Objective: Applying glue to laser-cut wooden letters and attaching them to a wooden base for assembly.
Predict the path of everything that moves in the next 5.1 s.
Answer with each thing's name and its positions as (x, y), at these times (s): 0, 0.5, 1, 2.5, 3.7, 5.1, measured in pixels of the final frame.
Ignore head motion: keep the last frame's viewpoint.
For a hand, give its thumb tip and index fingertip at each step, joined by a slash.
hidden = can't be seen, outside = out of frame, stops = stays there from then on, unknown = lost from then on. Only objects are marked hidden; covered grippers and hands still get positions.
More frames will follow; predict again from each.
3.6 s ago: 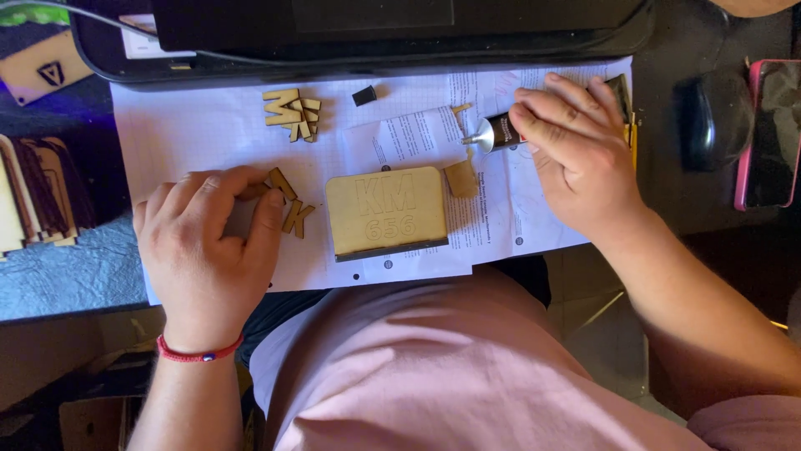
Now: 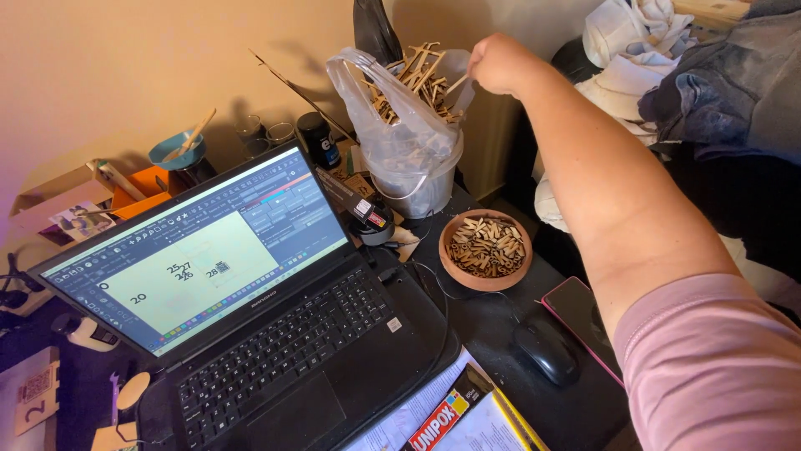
thin wooden stick: (456, 85) (490, 60) (499, 271) outside outside outside
right hand: (480, 68)/(467, 78) (530, 32)/(541, 36) (551, 213)/(554, 226) outside outside outside/(438, 450)

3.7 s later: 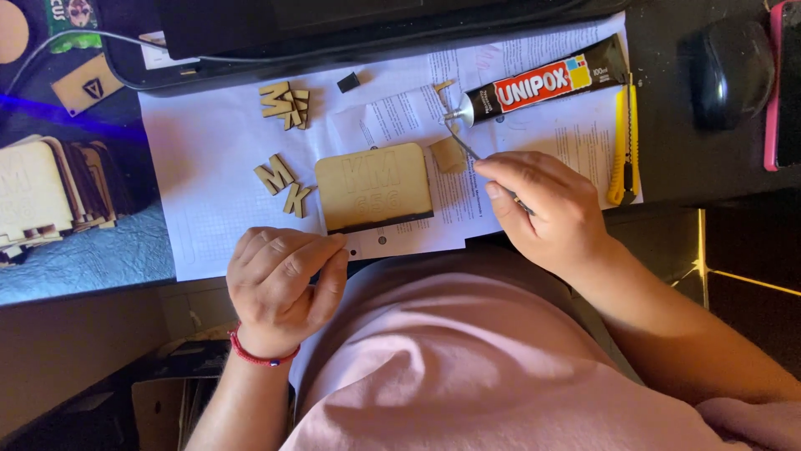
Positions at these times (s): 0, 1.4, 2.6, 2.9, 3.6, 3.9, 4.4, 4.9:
thin wooden stick: (491, 172) (529, 126) (568, 58) (551, 72) (575, 70) (592, 43) (587, 60) (624, 25)
wooden letter M: (274, 174) (274, 174) (274, 174) (274, 174) (274, 174) (280, 178) (271, 178) (243, 180)
left hand: (344, 246)/(344, 245) (312, 227)/(313, 226) (254, 211)/(258, 209) (268, 196)/(263, 176) (276, 214)/(259, 156) (255, 216)/(274, 158) (275, 193)/(260, 166) (240, 183)/(244, 172)
right hand: (493, 179)/(477, 167) (537, 126)/(526, 119) (596, 30)/(573, 47) (549, 75)/(547, 66) (582, 54)/(558, 71) (607, 27)/(590, 34) (614, 29)/(598, 57) outside/(628, 29)

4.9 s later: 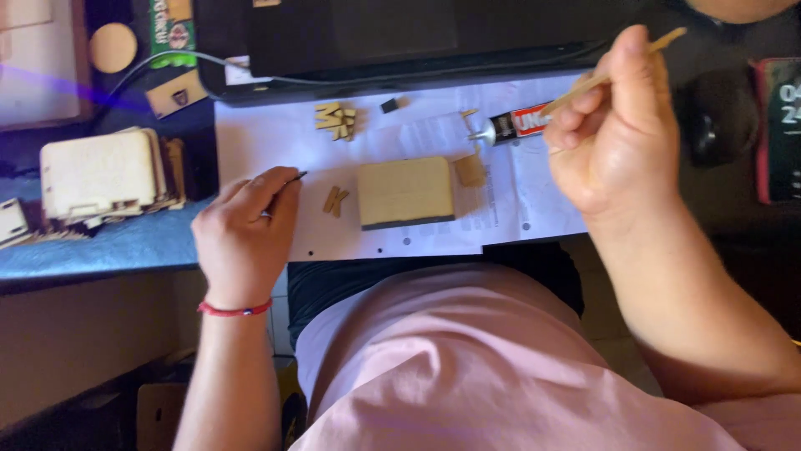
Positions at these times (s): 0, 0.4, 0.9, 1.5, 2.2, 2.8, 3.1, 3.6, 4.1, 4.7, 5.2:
thin wooden stick: (611, 71) (617, 83) (589, 176) (585, 203) (598, 204) (602, 200) (561, 182) (501, 184) (499, 179) (601, 125) (730, 81)
wooden letter M: (290, 180) (337, 206) (404, 204) (439, 214) (454, 220) (455, 217) (361, 195) (325, 207) (333, 209) (410, 188) (452, 140)
left hand: (288, 182)/(293, 172) (349, 216)/(333, 198) (410, 231)/(384, 199) (444, 245)/(424, 186) (452, 258)/(439, 196) (452, 255)/(437, 196) (374, 229)/(338, 174) (337, 240)/(301, 191) (344, 243)/(309, 194) (409, 222)/(392, 173) (450, 175)/(435, 122)
right hand: (636, 33)/(615, 75) (626, 69)/(624, 81) (580, 189)/(589, 167) (559, 211)/(574, 189) (573, 209)/(586, 192) (573, 203)/(586, 189) (531, 182)/(548, 179) (480, 179)/(498, 179) (480, 173)/(496, 175) (593, 133)/(615, 126) (722, 99)/(782, 74)

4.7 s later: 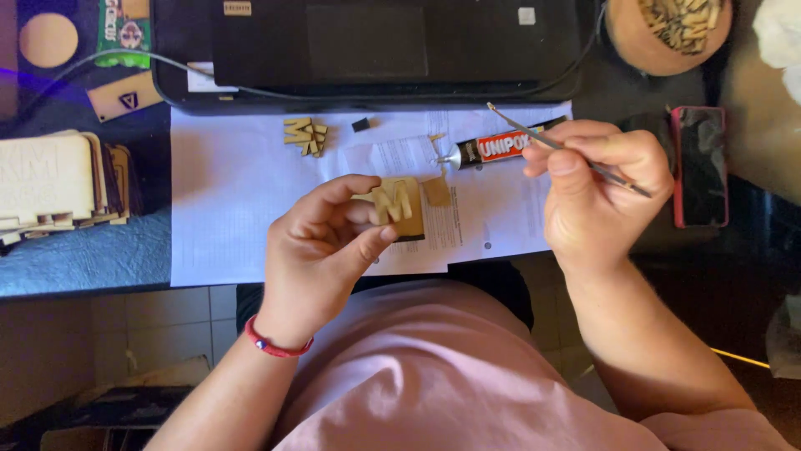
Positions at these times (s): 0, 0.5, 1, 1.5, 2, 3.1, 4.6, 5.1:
thin wooden stick: (569, 150) (684, 119) (627, 188) (583, 217) (603, 205) (586, 207) (576, 208) (583, 198)
wooden letter M: (392, 202) (435, 157) (448, 182) (450, 191) (462, 194) (472, 195) (458, 201) (459, 210)
left hand: (389, 235)/(373, 186) (433, 190)/(419, 139) (444, 226)/(432, 159) (448, 233)/(434, 167) (459, 236)/(448, 170) (470, 235)/(456, 172) (455, 245)/(425, 197) (454, 254)/(429, 198)
right hand: (564, 157)/(579, 152) (680, 133)/(719, 116) (609, 209)/(636, 191) (566, 236)/(585, 222) (593, 225)/(611, 205) (569, 224)/(593, 206) (552, 217)/(571, 216) (561, 215)/(582, 203)

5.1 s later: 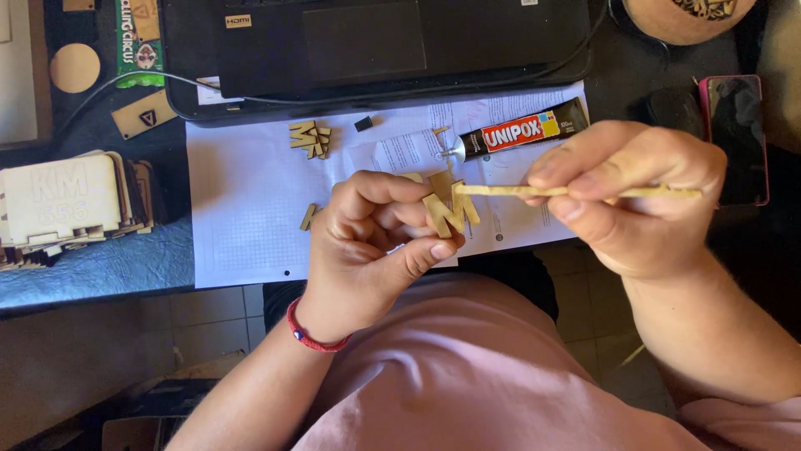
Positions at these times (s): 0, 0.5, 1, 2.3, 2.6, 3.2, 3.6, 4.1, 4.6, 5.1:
thin wooden stick: (578, 192) (576, 179) (507, 201) (532, 140) (543, 132) (636, 36) outside (701, 49) (553, 94) (655, 95)
wooden letter M: (451, 209) (453, 215) (316, 194) (398, 160) (420, 153) (427, 137) (429, 141) (430, 132) (447, 167) (430, 169)
left hand: (448, 253)/(419, 199) (446, 259)/(424, 205) (325, 227)/(287, 187) (396, 191)/(374, 148) (414, 184)/(395, 139) (421, 173)/(402, 121) (423, 181)/(404, 122) (424, 175)/(403, 113) (432, 212)/(419, 135) (417, 205)/(409, 142)
right hand: (556, 210)/(577, 196) (560, 198)/(576, 184) (489, 194)/(496, 201) (524, 138)/(526, 135) (543, 116)/(543, 126) (633, 43)/(621, 18) outside (743, 39)/(642, 64) (548, 94)/(520, 100) (665, 105)/(624, 94)

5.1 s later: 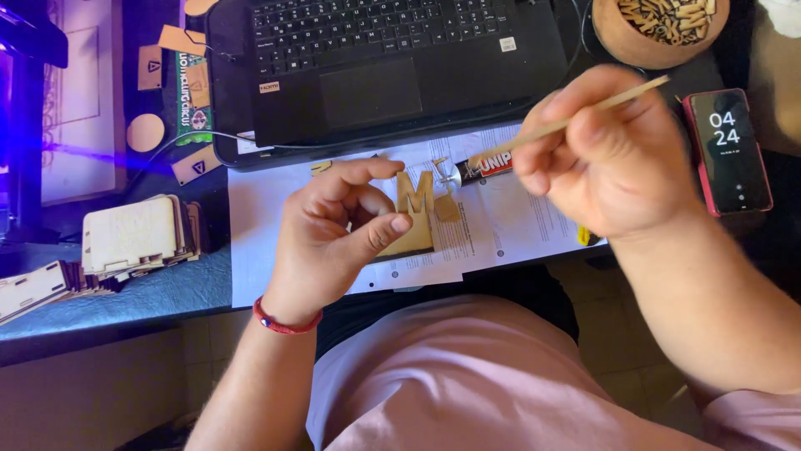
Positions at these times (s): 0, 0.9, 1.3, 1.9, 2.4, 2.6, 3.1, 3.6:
thin wooden stick: (569, 121) (530, 218) (524, 234) (527, 249) (532, 243) (535, 254) (514, 242) (530, 250)
wooden letter M: (416, 193) (435, 212) (436, 215) (436, 218) (436, 223) (436, 223) (439, 229) (439, 231)
left hand: (406, 222)/(397, 172) (430, 246)/(415, 195) (429, 251)/(417, 196) (431, 253)/(416, 200) (428, 258)/(414, 203) (428, 259)/(414, 205) (432, 261)/(421, 205) (429, 264)/(422, 205)
right hand: (576, 128)/(550, 123) (498, 224)/(496, 205) (497, 240)/(494, 225) (499, 261)/(499, 245) (505, 250)/(509, 238) (512, 261)/(513, 252) (487, 246)/(490, 239) (503, 258)/(507, 253)

